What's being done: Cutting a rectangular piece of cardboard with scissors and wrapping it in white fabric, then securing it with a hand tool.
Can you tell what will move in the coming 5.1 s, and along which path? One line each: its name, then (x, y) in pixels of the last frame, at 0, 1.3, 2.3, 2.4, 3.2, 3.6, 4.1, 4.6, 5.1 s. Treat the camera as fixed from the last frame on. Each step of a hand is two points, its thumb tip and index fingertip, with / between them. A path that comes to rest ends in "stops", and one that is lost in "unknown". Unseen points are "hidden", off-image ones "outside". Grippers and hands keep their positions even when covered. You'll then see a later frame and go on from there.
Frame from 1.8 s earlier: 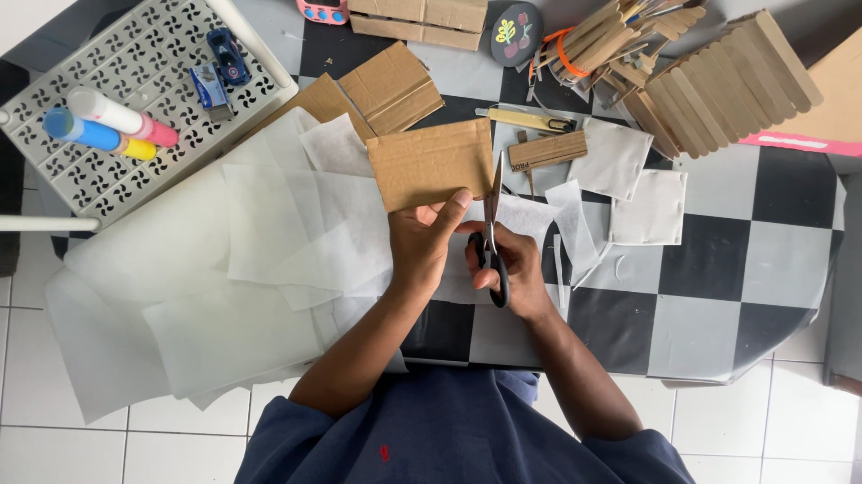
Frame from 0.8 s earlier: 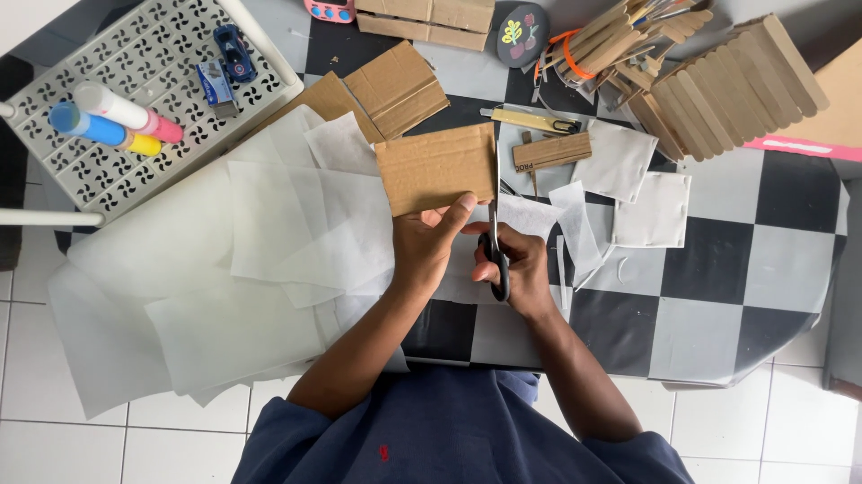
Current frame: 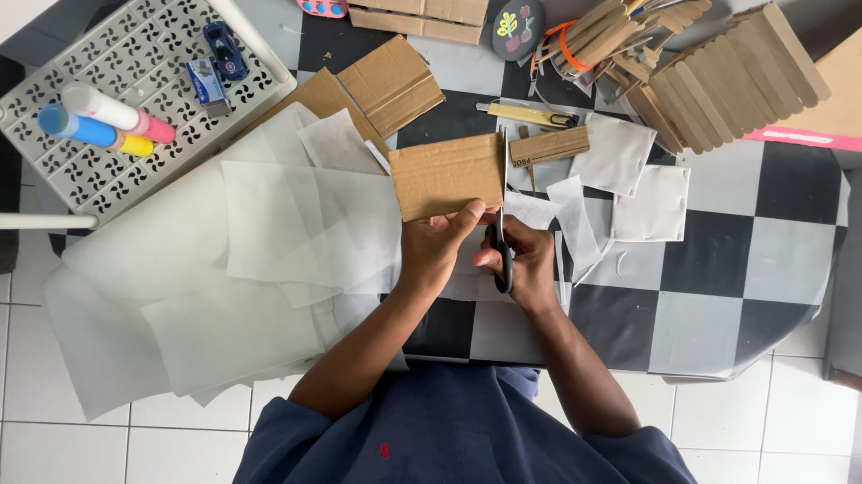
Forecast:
rectangular cardboard piece: (447, 176) (409, 180) (471, 193) (487, 183) (488, 199) (460, 212) (478, 281) (459, 308) (223, 196)
black-handled scissors: (501, 219) (574, 147) (579, 165) stops
notched white fabric piece: (339, 151) (339, 151) (339, 151) (339, 151) (339, 151) (339, 151) (339, 151) (339, 151) (438, 166)
long translucent white fabric sheet: (373, 231) (373, 231) (373, 231) (373, 231) (385, 217) (398, 278) (396, 283) (374, 304) (331, 214)
narrow white fabric scrap: (574, 219) (574, 219) hidden hidden hidden hidden (558, 239) (555, 212) (562, 238)
left hand: (482, 213)/(477, 195) (380, 215)/(382, 202) (445, 223)/(443, 228) (446, 217)/(434, 221) (358, 167)/(359, 158) (445, 222)/(430, 221) (460, 282)/(444, 280) (441, 304)/(426, 303) (212, 220)/(212, 222)
right hand: (471, 258)/(477, 235) (597, 184)/(603, 144) (495, 204)/(503, 178) (510, 198)/(524, 171) (508, 210)/(515, 196) (505, 222)/(518, 206) (567, 256)/(573, 250) (542, 230)/(547, 221) (401, 240)/(401, 248)

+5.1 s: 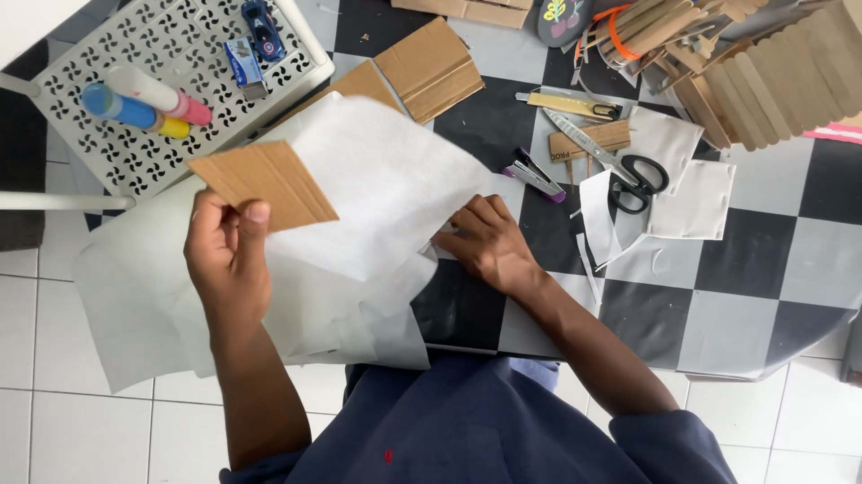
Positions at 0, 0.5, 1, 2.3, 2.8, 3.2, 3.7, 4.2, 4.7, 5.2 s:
rectangular cardboard piece: (265, 186) (420, 135) (559, 211) (538, 182) (554, 168) (573, 159) (546, 185) (561, 140) (549, 149) (530, 188)
notched white fabric piece: (493, 163) (573, 176) (561, 160) (511, 169) (534, 162) (534, 164) (533, 179) (548, 184) (554, 176) (563, 203)
long translucent white fabric sheet: (366, 204) (391, 206) (370, 204) stops
left hand: (255, 210)/(254, 212) (401, 140)/(378, 148) (541, 220)/(531, 222) (521, 190)/(495, 219) (528, 222)/(530, 191) (501, 210)/(511, 187) (493, 223)/(506, 182) (479, 160)/(471, 135) (503, 143)/(494, 138) (506, 204)/(518, 183)
right hand: (440, 233)/(437, 241) (605, 189)/(607, 173) (578, 187)/(591, 139) (549, 197)/(584, 143) (563, 180)/(610, 125) (610, 153)/(616, 145) (573, 178)/(584, 153) (590, 163)/(618, 135) (578, 164)/(601, 142) (557, 185)/(563, 180)

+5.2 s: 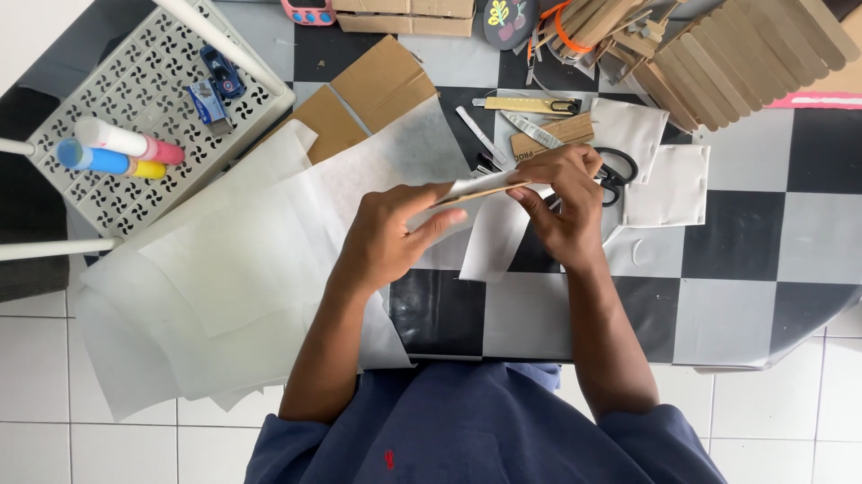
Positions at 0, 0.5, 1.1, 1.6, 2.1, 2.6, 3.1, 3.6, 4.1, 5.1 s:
rectangular cardboard piece: (478, 194) (519, 173) (471, 204) (540, 158) (472, 190) (451, 199) (445, 203) (475, 172) stops
notched white fabric piece: (492, 208) (493, 142) (439, 179) (409, 151) (450, 203) (443, 188) (437, 192) (461, 173) (467, 165) (461, 165)
left hand: (453, 212)/(462, 191) (453, 216)/(493, 198) (415, 168)/(420, 178) (414, 199)/(404, 196) (439, 209)/(413, 207) (427, 194)/(398, 164) (427, 217)/(400, 185) (463, 252)/(438, 269) (459, 207)/(456, 201) (452, 210)/(451, 204)
right hand: (508, 188)/(514, 182) (501, 177)/(490, 188) (460, 228)/(466, 237) (572, 161)/(554, 163) (502, 189)/(497, 179) (481, 204)/(486, 177) (479, 209)/(480, 176) (505, 182)/(518, 152) stops

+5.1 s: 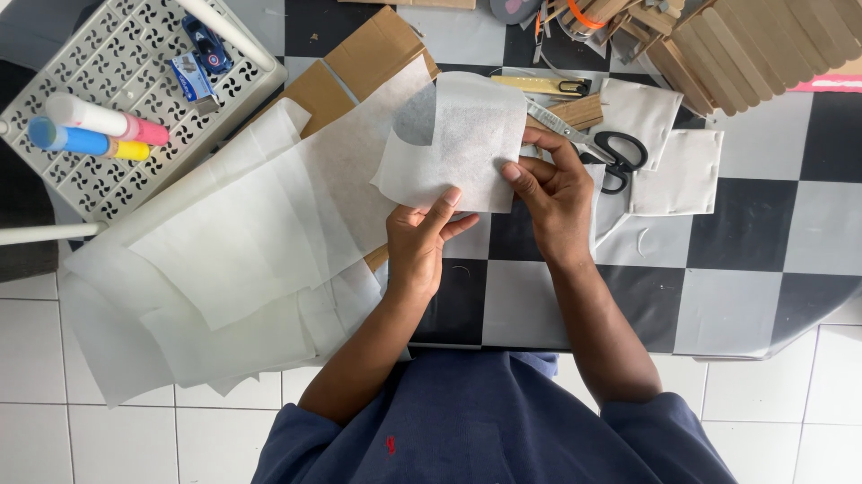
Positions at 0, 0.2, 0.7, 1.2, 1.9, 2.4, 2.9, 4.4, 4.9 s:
rectangular cardboard piece: (474, 153) (475, 154) (475, 153) (475, 154) (474, 155) (473, 156) (471, 155) (397, 130) (419, 121)
notched white fabric piece: (462, 148) (462, 149) (463, 148) (463, 147) (462, 148) (460, 149) (460, 150) (392, 123) (413, 112)
small purple stapler: hidden hidden hidden hidden hidden hidden hidden (509, 141) (459, 189)
left hand: (451, 196)/(451, 189) (452, 195)/(451, 189) (448, 195)/(448, 187) (448, 193)/(445, 182) (444, 195)/(440, 187) (440, 195)/(440, 185) (448, 189)/(437, 176) (389, 170)/(375, 158) (416, 159)/(401, 144)
right hand: (511, 168)/(524, 135) (513, 169)/(524, 137) (513, 170)/(524, 141) (513, 172)/(522, 140) (510, 173)/(520, 138) (507, 174)/(519, 139) (506, 174)/(517, 137) (503, 164)/(515, 127) (462, 206)/(451, 174)

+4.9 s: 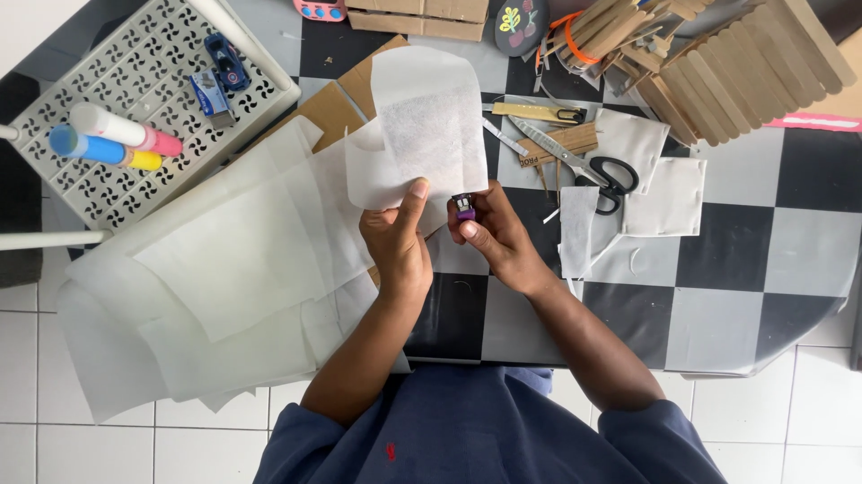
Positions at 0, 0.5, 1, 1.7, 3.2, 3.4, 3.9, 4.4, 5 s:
rectangular cardboard piece: (427, 142) (453, 156) (458, 158) (455, 157) (449, 144) (455, 149) (478, 172) (445, 171) (404, 171)
notched white fabric piece: (422, 134) (446, 146) (453, 145) (451, 143) (447, 137) (450, 139) (474, 165) (452, 165) (418, 163)
small purple stapler: (463, 208) (472, 216) (477, 215) (477, 215) (494, 205) (529, 183) (541, 188) (558, 188) (514, 197)
left hand: (424, 179)/(408, 164) (450, 198)/(449, 196) (449, 193)/(447, 184) (448, 195)/(448, 184) (452, 191)/(453, 173) (439, 200)/(438, 187) (462, 209)/(449, 186) (430, 196)/(415, 177) (397, 184)/(385, 162)
right hand: (466, 225)/(455, 194) (472, 220)/(462, 194) (474, 221)/(471, 193) (473, 219)/(470, 195) (495, 201)/(482, 184) (514, 197)/(520, 176) (502, 190)/(520, 185) (524, 181)/(540, 176) (487, 205)/(505, 168)

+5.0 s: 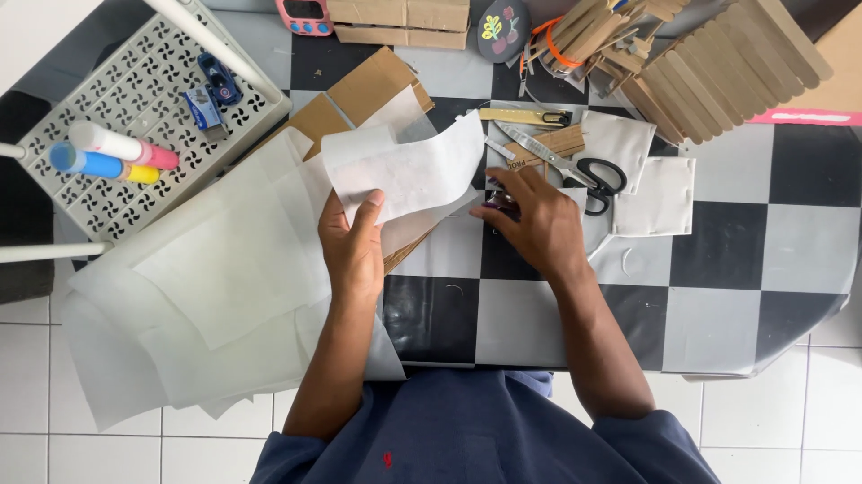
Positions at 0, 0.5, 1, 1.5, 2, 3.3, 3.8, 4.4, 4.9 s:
rectangular cardboard piece: (388, 177) (396, 193) (444, 201) (371, 170) (356, 168) (375, 174) (389, 174) (406, 187) (392, 187)
black-handled scissors: (566, 165) (566, 165) (566, 165) (562, 166) (582, 173) (460, 249) (466, 251) (476, 245) (535, 201)
notched white fabric piece: (401, 169) (404, 185) (449, 199) (383, 169) (373, 167) (387, 171) (404, 173) (409, 186) (393, 186)
left hand: (381, 190)/(370, 170) (389, 204)/(375, 183) (464, 228)/(450, 206) (406, 196)/(386, 173) (393, 197)/(370, 164) (421, 202)/(397, 173) (426, 206)/(404, 180) (443, 218)/(421, 192) (425, 218)/(404, 195)
right hand: (474, 209)/(490, 172) (462, 231)/(501, 154) (492, 213)/(506, 173) (588, 184)/(589, 162) (614, 211)/(607, 177) (460, 317)/(435, 253) (460, 316)/(441, 260) (464, 309)/(449, 253) (504, 242)/(532, 210)

